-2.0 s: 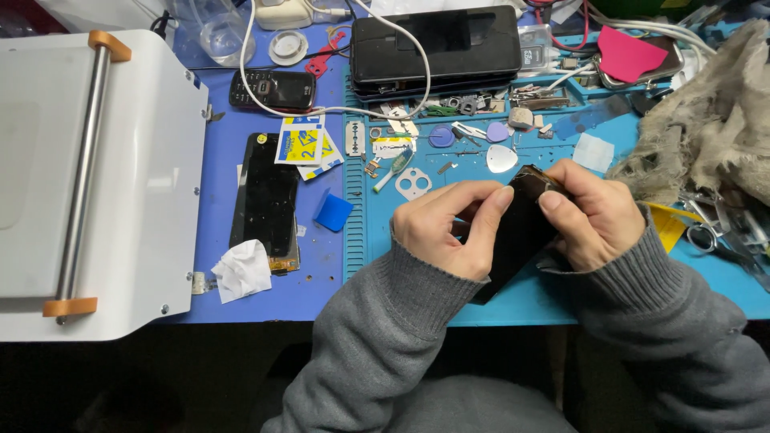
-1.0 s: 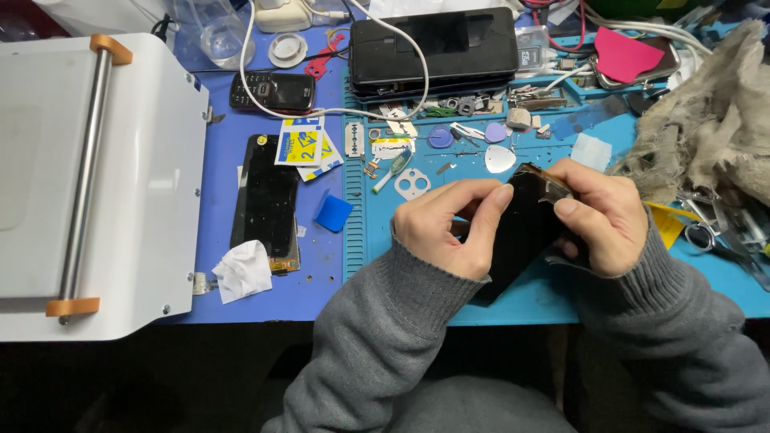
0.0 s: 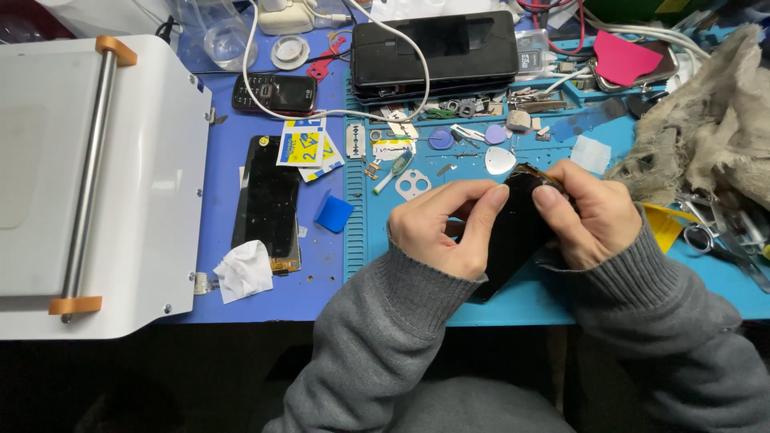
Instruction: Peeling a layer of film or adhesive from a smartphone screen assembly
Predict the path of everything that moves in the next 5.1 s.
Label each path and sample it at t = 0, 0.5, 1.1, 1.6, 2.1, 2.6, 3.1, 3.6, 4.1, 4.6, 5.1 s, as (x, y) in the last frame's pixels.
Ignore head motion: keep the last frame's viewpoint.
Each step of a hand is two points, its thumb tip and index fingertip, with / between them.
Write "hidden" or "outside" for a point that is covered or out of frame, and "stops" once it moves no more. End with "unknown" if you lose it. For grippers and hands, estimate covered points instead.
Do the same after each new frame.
right hand: (543, 192)/(542, 201) (537, 186)/(538, 194) (527, 197)/(537, 189) (584, 194)/(535, 196) (558, 183)/(539, 191) (544, 183)/(543, 189) (575, 188)/(542, 183) (569, 182)/(548, 193) (558, 181)/(545, 187) (548, 185)/(552, 195) (574, 196)/(540, 191)

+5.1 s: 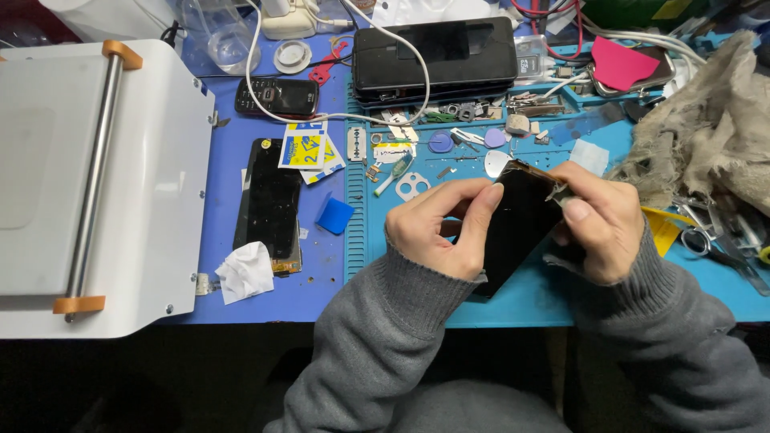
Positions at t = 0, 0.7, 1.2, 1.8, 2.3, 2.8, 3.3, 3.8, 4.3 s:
left hand: (492, 190)/(498, 195) (491, 188)/(494, 197) (486, 188)/(490, 195) (486, 184)/(488, 195) (485, 185)/(490, 192) (482, 183)/(486, 190) (485, 185)/(489, 193) (482, 183)/(486, 190) (477, 181)/(478, 188)
right hand: (571, 201)/(537, 197) (582, 205)/(539, 195) (566, 186)/(548, 200) (569, 173)/(545, 178) (549, 179)/(545, 192) (596, 188)/(542, 182) (570, 181)/(551, 190) (550, 178)/(549, 188) (596, 190)/(543, 177)

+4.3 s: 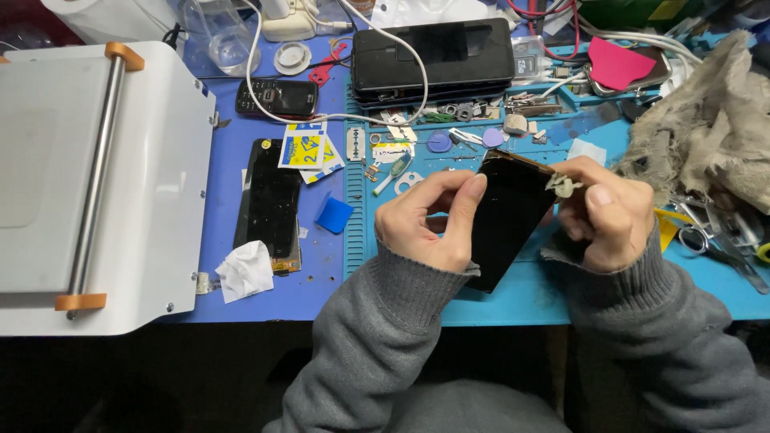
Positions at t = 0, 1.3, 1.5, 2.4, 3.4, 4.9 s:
black smartphone screen panel: (500, 219) (498, 218) (498, 218) (487, 216) (483, 205) (492, 216)
small grayish wad of adhesive: (563, 185) (563, 188) (563, 184) hidden (536, 230) (536, 230)
left hand: (477, 182)/(479, 189) (472, 181)/(475, 186) (476, 184)/(480, 192) (454, 175)/(455, 166) (454, 171)/(459, 165) (466, 181)/(469, 174)
right hand: (596, 191)/(544, 178) (582, 179)/(547, 193) (567, 188)/(540, 167) (565, 163)/(582, 114) (586, 167)/(568, 160) (585, 168)/(551, 184)

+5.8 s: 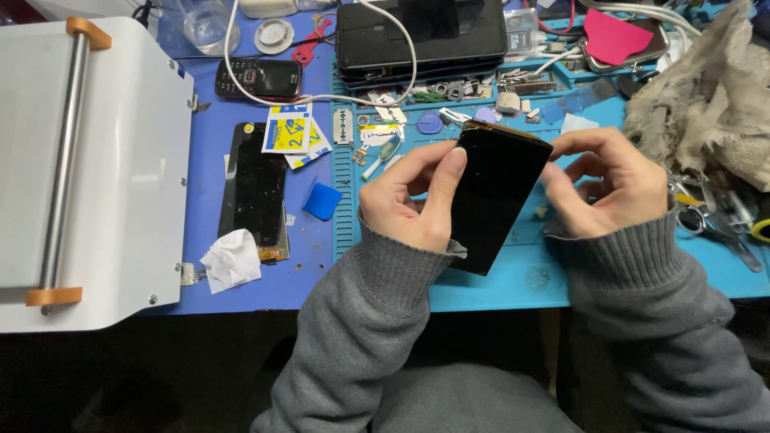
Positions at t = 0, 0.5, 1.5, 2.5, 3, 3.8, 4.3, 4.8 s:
black smartphone screen panel: (488, 195) (494, 202) (494, 213) (458, 149) stops
left hand: (456, 157)/(459, 149) (468, 163)/(475, 161) (477, 171)/(485, 171) (494, 174)/(471, 210) (488, 179)/(456, 223) (486, 178)/(456, 219) (486, 180)/(470, 207) (492, 180)/(458, 222)
right hand: (546, 165)/(556, 151) (579, 136)/(574, 158) (536, 169)/(537, 160) (515, 222)/(508, 219) (543, 179)/(528, 179) (530, 185)/(533, 185) (543, 172)/(530, 192) (551, 159)/(546, 170)

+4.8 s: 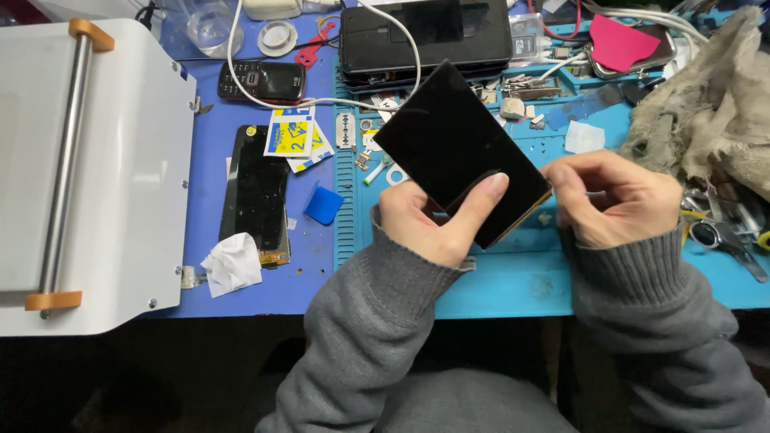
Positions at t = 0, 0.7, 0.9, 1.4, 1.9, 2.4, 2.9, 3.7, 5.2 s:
black smartphone screen panel: (462, 153) (458, 157) (462, 160) (473, 179) (475, 181) (484, 189) (480, 181) (407, 121) (418, 179)
small grayish wad of adhesive: (545, 220) (545, 220) (545, 220) (545, 220) (545, 220) (545, 220) (545, 220) (545, 220) (500, 170)
left hand: (499, 184)/(464, 225) (496, 187)/(460, 224) (499, 192)/(475, 222) (503, 196)/(445, 231) (507, 202)/(448, 233) (514, 210)/(455, 237) (495, 189)/(439, 233) (412, 144)/(397, 207) (451, 206)/(433, 244)
right hand: (558, 164)/(553, 174) (572, 174)/(548, 180) (549, 191)/(546, 204) (545, 229)/(548, 245) (531, 219)/(540, 230) (569, 180)/(556, 192) (572, 158)/(558, 188) (686, 142)/(664, 141) (505, 161)/(505, 161)

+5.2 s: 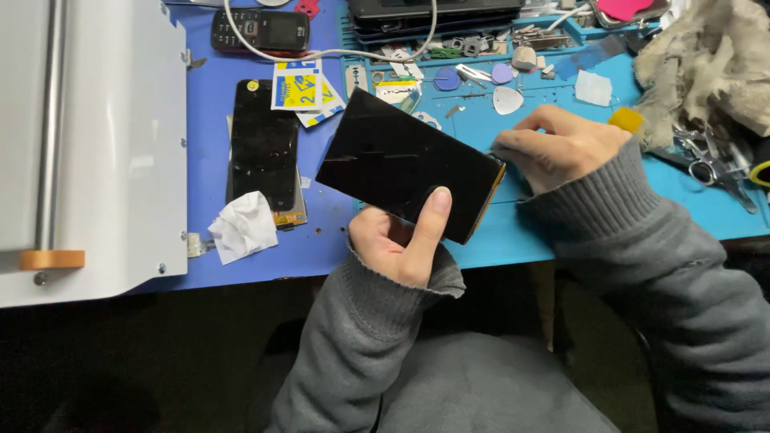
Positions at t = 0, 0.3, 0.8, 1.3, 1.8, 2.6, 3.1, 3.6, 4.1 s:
black smartphone screen panel: (409, 165) (409, 166) (431, 183) (426, 191) (429, 195) hidden hidden hidden (301, 203)
small grayish wad of adhesive: (496, 153) (514, 177) (571, 188) (485, 192) (489, 202) hidden hidden hidden hidden
left hand: (445, 194)/(426, 235) (438, 191)/(429, 223) (456, 204)/(418, 246) (458, 212)/(416, 255) (459, 217)/(423, 258) unknown
right hand: (499, 142)/(499, 143) (522, 176)/(516, 172) (555, 201)/(576, 178) (493, 191)/(493, 177) (492, 196)/(494, 183) (769, 159)/(726, 157) (650, 175)/(652, 195) (653, 190)/(630, 194) (666, 207)/(645, 195)

